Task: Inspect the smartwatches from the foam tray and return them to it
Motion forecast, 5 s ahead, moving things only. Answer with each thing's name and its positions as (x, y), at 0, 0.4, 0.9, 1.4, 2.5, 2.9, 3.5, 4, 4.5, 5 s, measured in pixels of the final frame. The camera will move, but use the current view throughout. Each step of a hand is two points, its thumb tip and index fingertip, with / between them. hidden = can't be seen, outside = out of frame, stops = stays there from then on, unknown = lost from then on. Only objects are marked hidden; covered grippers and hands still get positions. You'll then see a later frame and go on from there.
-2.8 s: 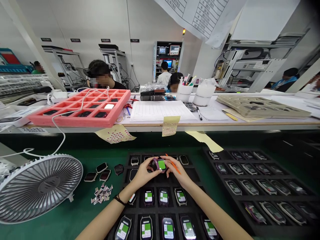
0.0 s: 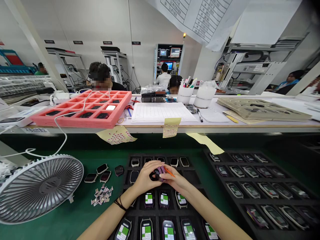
orange stylus: (169, 172) (181, 163) (183, 168) (183, 169) (183, 173) (182, 172) (181, 169) (175, 172) (176, 170) (180, 166)
purple smartwatch: (155, 175) (154, 172) (154, 172) (154, 172) (155, 173) (155, 173) (155, 170) (159, 170) (160, 170) (161, 174)
purple smartwatch: (161, 171) (161, 171) (160, 170) (160, 170) (161, 171) (161, 171) (160, 167) (164, 167) (166, 168) (169, 164)
right hand: (160, 176)/(157, 167) (177, 155)/(166, 155) (176, 160)/(168, 169) (176, 160)/(167, 169) (175, 164)/(166, 173) (174, 164)/(165, 174) (170, 162)/(168, 170) (161, 170)/(170, 171) (165, 165)/(171, 171) (170, 160)/(177, 165)

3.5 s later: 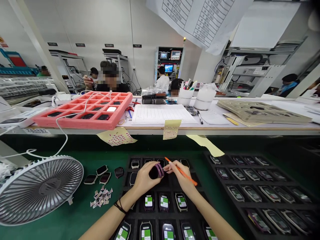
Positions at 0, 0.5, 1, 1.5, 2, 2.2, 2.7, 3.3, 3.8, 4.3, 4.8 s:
orange stylus: (182, 171) (175, 174) (177, 173) (180, 168) (183, 178) (177, 183) (150, 202) (147, 202) (166, 178) (179, 166) (178, 167)
purple smartwatch: (155, 172) (159, 172) (160, 172) (161, 176) (161, 180) stops
purple smartwatch: (161, 169) (164, 169) (166, 170) (170, 166) (176, 180) (176, 180) (177, 181) (177, 181) (177, 181) (177, 181) hidden
silver smartwatch: (133, 204) (133, 204) (133, 204) (133, 204) (133, 204) (133, 204) (131, 203) (130, 203) (140, 180) (156, 164) (156, 169)
purple smartwatch: (149, 201) (149, 201) (149, 201) (149, 201) (149, 201) (149, 201) (149, 201) (145, 201) (154, 179) (167, 163) (167, 167)
left hand: (160, 176)/(161, 164) (164, 178)/(162, 164) (164, 178)/(161, 164) (165, 184)/(164, 171) (157, 181)/(158, 174) (138, 184)/(137, 189) (128, 194)/(126, 199) (127, 198)/(133, 199) (139, 168)/(142, 173) (162, 171)/(158, 159) (157, 162)/(159, 163)
right hand: (170, 164)/(168, 172) (161, 172)/(171, 173) (166, 167)/(172, 173) (170, 161)/(178, 167) (173, 174)/(182, 178) (165, 181)/(169, 185) (151, 199)/(148, 200) (142, 195)/(139, 196) (156, 172)/(152, 175) (168, 164)/(167, 159) (169, 164)/(167, 162)

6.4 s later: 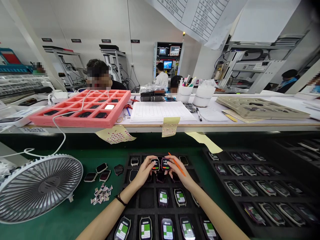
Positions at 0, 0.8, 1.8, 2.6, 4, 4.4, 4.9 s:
right hand: (168, 162)/(166, 159) (167, 164)/(166, 159) (166, 164)/(165, 159) (166, 163)/(166, 161) (167, 162)/(168, 161) (164, 168)/(166, 159) (165, 164)/(168, 161)

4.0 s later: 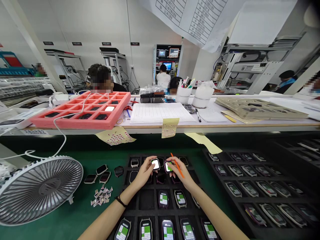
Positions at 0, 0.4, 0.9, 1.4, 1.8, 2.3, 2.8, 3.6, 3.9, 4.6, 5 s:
orange stylus: (178, 166) (176, 166) (178, 166) (177, 166) (176, 167) (176, 166) (174, 166) (174, 168) (170, 171) (177, 173) (174, 174)
silver smartwatch: (155, 164) (155, 165) (155, 168) (154, 166) (153, 167) (155, 161) (155, 163) (159, 170) (158, 172) (161, 175) (160, 176)
left hand: (156, 163)/(157, 158) (158, 165)/(157, 159) (157, 164)/(158, 163) (159, 167)/(158, 161) (157, 163)/(157, 163) (158, 166)/(155, 152) (159, 169)/(156, 155) (161, 174)/(162, 162) (159, 175)/(163, 164) (161, 179)/(165, 166) (160, 179)/(166, 166)
right hand: (167, 163)/(168, 162) (164, 169)/(166, 160) (165, 165)/(168, 162) (165, 165)/(167, 162) (163, 171)/(165, 161) (165, 167)/(166, 159) (163, 169)/(164, 159) (165, 165)/(162, 160) (161, 172)/(159, 161) (165, 175)/(159, 166) (163, 177)/(158, 166)

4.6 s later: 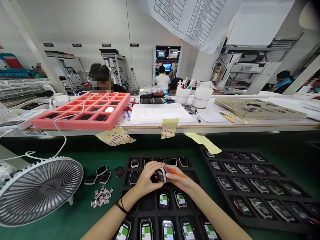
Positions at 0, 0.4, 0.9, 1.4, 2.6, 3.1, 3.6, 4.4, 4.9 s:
orange stylus: (177, 173) (174, 174) (180, 167) (184, 168) (184, 172) (182, 173) (172, 173) (178, 167) (177, 168)
silver smartwatch: (161, 175) (159, 176) (157, 172) (155, 171) (157, 174) (156, 173) (159, 173) (159, 167) (158, 167)
left hand: (161, 179)/(165, 166) (160, 180)/(165, 167) (160, 176)/(163, 163) (161, 176)/(162, 162) (160, 178)/(163, 164) (159, 177)/(163, 163) (162, 177)/(164, 165) (162, 174)/(158, 162) (161, 173)/(158, 161)
right hand: (165, 175)/(159, 167) (163, 177)/(158, 166) (172, 160)/(164, 158) (180, 159)/(170, 168) (178, 163)/(167, 173) (177, 164)/(167, 175) (160, 174)/(170, 173) (169, 164)/(176, 169) (168, 165)/(176, 170)

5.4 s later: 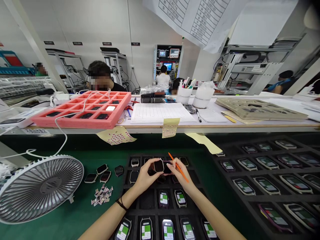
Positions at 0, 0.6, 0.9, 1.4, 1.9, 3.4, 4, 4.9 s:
orange stylus: (178, 167) (185, 166) (198, 176) (206, 182) (193, 175) (184, 194) (177, 159) (175, 163)
silver smartwatch: (158, 166) (153, 165) (131, 191) (128, 203) hidden (130, 201) stops
purple smartwatch: (167, 167) (174, 166) (191, 182) (191, 184) (192, 178) (190, 178) hidden hidden
purple smartwatch: (163, 199) (163, 199) (163, 199) (163, 199) (163, 199) (162, 185) (152, 162) (155, 167)
silver smartwatch: (181, 198) (181, 198) (181, 198) (181, 198) (181, 198) (180, 199) (169, 161) (167, 167)
left hand: (161, 171)/(159, 160) (155, 170)/(153, 159) (133, 194)/(136, 181) (130, 204)/(135, 193) (147, 201)/(152, 197) (162, 176)/(163, 178) (154, 162)/(152, 158) (156, 165)/(156, 162)
right hand: (169, 164)/(175, 168) (174, 163)/(182, 168) (186, 173)/(196, 179) (194, 186)/(204, 186) (193, 179)/(197, 177) (178, 190)/(177, 195) (170, 160)/(169, 157) (168, 161)/(165, 161)

